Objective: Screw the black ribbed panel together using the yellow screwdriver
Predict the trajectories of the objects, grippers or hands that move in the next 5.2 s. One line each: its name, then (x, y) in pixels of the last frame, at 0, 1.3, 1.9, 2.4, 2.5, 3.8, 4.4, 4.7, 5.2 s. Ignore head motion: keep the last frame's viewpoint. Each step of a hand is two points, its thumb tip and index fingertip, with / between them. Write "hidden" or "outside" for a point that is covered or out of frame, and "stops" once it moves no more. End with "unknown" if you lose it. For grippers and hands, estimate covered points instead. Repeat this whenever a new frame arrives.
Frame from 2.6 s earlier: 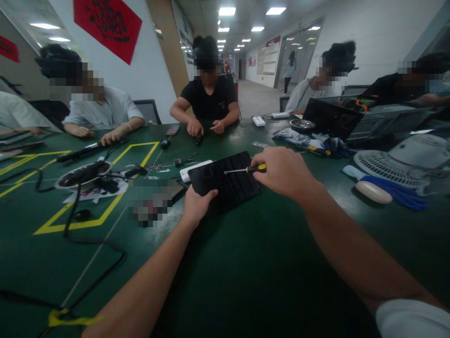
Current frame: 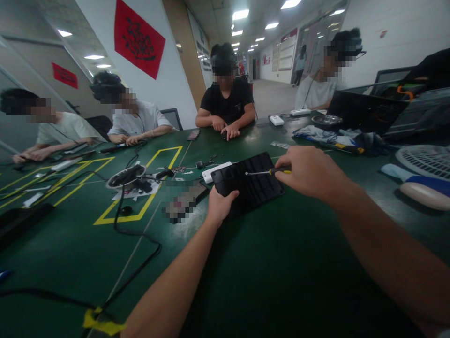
right hand: (277, 171)/(275, 170) (277, 170)/(276, 170) (275, 167)/(273, 170) (281, 161)/(277, 164) (281, 162)/(277, 165) (275, 167)/(273, 170) (282, 177)/(276, 171) stops

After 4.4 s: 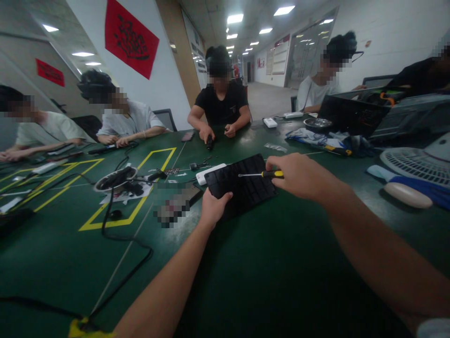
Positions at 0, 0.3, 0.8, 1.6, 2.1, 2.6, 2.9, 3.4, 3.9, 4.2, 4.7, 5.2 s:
right hand: (274, 178)/(269, 173) (273, 177)/(269, 174) (273, 177)/(269, 174) (273, 177)/(268, 174) (273, 175)/(268, 173) (272, 174)/(266, 173) (269, 171)/(269, 171) stops

